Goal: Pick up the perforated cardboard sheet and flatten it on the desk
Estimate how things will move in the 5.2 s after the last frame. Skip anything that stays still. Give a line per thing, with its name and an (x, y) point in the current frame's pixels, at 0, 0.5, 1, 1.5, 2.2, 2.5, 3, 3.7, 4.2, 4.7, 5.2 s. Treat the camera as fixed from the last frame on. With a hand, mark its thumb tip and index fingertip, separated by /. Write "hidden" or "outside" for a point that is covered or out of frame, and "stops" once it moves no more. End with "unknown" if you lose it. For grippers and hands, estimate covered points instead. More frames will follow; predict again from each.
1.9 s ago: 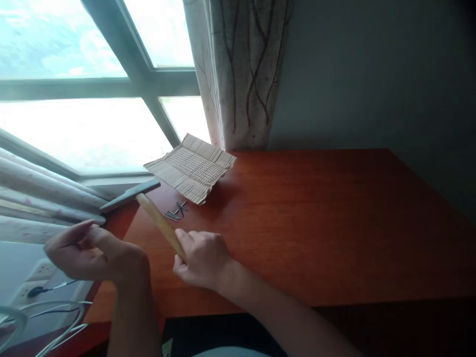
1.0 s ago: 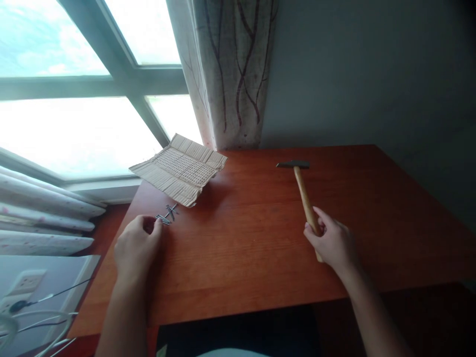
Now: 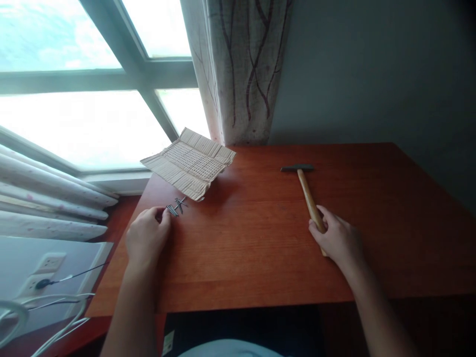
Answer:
left hand: (168, 209)/(166, 212) (186, 201)/(178, 203) (182, 204)/(179, 202) (181, 206)/(179, 204) (193, 208)/(187, 195) (190, 215)/(181, 197) (187, 204)/(187, 197) (182, 209)/(180, 201) (181, 211)/(180, 206) (189, 204)/(188, 198) (189, 203)/(190, 200)

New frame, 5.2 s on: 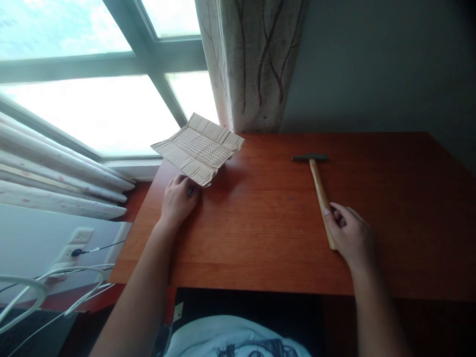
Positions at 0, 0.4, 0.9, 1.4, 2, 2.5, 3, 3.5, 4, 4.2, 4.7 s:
perforated cardboard sheet: (199, 149) (199, 149) (199, 148) (201, 149) (201, 149) (203, 150) (200, 150) (234, 173) (264, 201) stops
left hand: (196, 188)/(197, 186) (187, 187)/(189, 182) (163, 145)/(181, 146) (188, 177)/(184, 174) (195, 182)/(188, 175) (195, 185)/(190, 175) (165, 163)/(181, 161) (204, 176)/(212, 168) (236, 209)/(237, 194) (229, 207)/(228, 189) (219, 208)/(224, 191)
right hand: (326, 211)/(328, 206) (330, 210)/(331, 204) (263, 128)/(256, 136) (246, 120)/(240, 134) (244, 118)/(237, 134) (246, 110)/(233, 129) (238, 119)/(223, 136) (274, 160)/(253, 173) (312, 207)/(290, 204) (318, 206)/(295, 199) (318, 233)/(306, 219)

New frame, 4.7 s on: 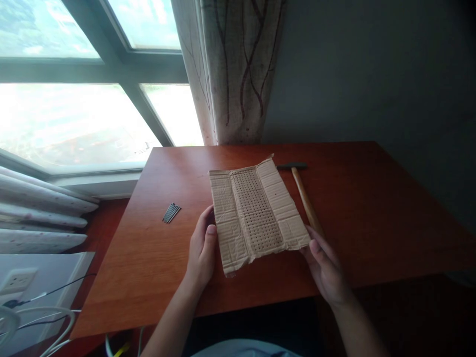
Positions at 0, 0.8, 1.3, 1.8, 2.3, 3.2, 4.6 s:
perforated cardboard sheet: (256, 211) (259, 210) (284, 204) (266, 230) (263, 229) (255, 229) (259, 228)
left hand: (213, 225)/(216, 206) (212, 227)/(212, 205) (212, 226)/(214, 207) (205, 224)/(212, 209) (228, 227)/(235, 207) (248, 225)/(253, 204) (211, 214)/(211, 207)
right hand: (310, 238)/(297, 225) (303, 235)/(295, 233) (320, 185)/(311, 187) (284, 182)/(280, 191) (282, 184)/(281, 194) (260, 216)/(249, 200) (287, 189)/(286, 191)

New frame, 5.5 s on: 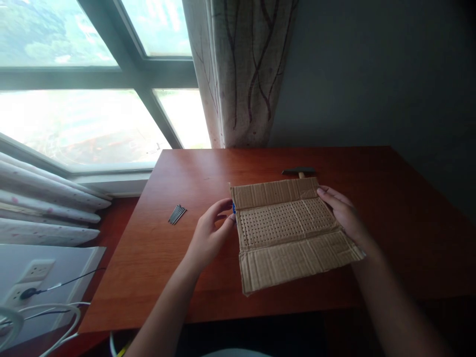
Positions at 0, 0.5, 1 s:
perforated cardboard sheet: (290, 230) (280, 229) (289, 224)
right hand: (316, 190)/(313, 191) (307, 187)/(304, 188) (313, 186)/(312, 189)

